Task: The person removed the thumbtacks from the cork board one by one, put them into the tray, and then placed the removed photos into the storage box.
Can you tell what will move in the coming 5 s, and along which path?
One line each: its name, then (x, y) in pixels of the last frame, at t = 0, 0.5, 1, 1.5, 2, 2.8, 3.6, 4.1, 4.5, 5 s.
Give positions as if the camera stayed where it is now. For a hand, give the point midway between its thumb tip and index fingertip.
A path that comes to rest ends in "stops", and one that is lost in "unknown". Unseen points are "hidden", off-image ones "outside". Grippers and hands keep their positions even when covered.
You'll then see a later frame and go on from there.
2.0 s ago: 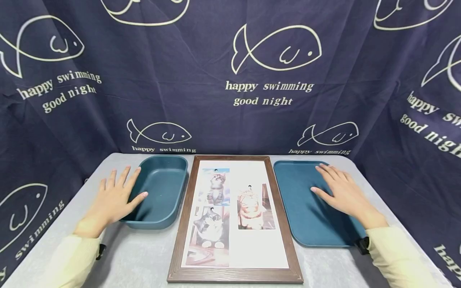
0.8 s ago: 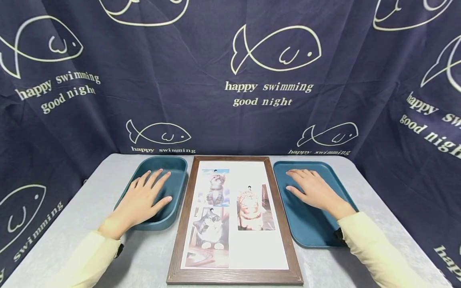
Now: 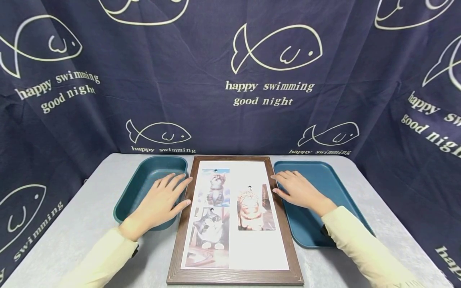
left hand: (194, 191) (208, 196) (220, 200) (231, 204) (241, 209) (247, 214) stops
right hand: (277, 185) (270, 186) (264, 188) (258, 189) (254, 189) stops

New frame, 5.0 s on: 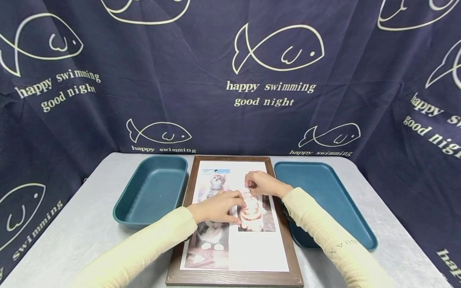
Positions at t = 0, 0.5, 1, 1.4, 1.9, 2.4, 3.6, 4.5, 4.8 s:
black thumbtack: (250, 188) (250, 188) (250, 187) (250, 186) (249, 186) (251, 184) (273, 178) (286, 180) (288, 181)
right hand: (254, 189) (254, 189) (253, 189) (253, 189) (254, 188) (255, 186) (277, 179) (291, 180) (293, 182)

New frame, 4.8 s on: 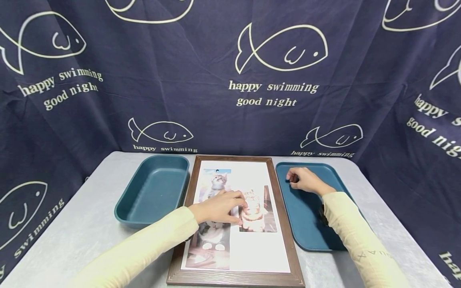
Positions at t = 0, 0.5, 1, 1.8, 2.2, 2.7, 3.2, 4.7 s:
left hand: (249, 217) (249, 217) (249, 217) (249, 217) (249, 218) (249, 218) (249, 218) (229, 191)
right hand: (295, 183) (296, 184) (296, 184) (285, 179) (278, 180) (270, 185) (268, 188) (267, 189)

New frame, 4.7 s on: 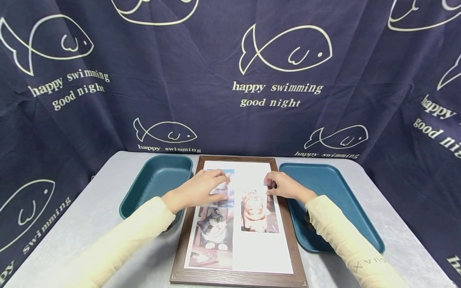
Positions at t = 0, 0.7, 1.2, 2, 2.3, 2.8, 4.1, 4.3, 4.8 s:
orange cat photo: (259, 210) (259, 209) (260, 209) (261, 208) (261, 208) (261, 207) (262, 197) (258, 194) (246, 192)
left hand: (232, 191) (201, 179) (177, 172) (148, 169) (145, 173) (143, 177) stops
right hand: (270, 190) (271, 190) (270, 189) (271, 187) (271, 187) (271, 184) (272, 173) (270, 171) (258, 168)

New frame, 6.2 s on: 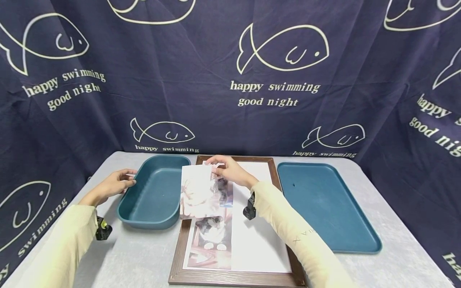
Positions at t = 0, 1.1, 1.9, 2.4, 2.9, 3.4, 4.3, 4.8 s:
orange cat photo: (200, 191) (171, 187) (166, 192) (164, 192) (161, 200) stops
left hand: (140, 178) (140, 178) (141, 178) (141, 178) (141, 178) (140, 179) (150, 169) (165, 168)
right hand: (213, 168) (189, 164) (179, 168) (180, 170) (180, 170) (180, 170) (200, 168) (217, 165)

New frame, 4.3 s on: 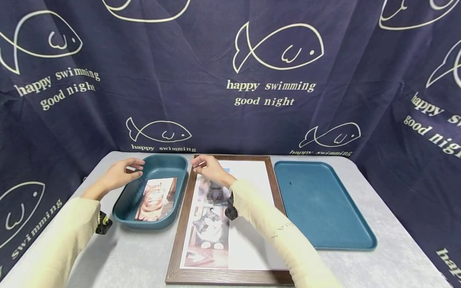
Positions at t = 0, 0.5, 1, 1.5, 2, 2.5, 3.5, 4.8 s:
left hand: (146, 169) (162, 168) (179, 166) (196, 173) (204, 181) (207, 186) (210, 194) (209, 197)
right hand: (197, 168) (214, 164) (223, 164) (223, 166) (223, 170) (223, 171) (220, 171) (219, 170)

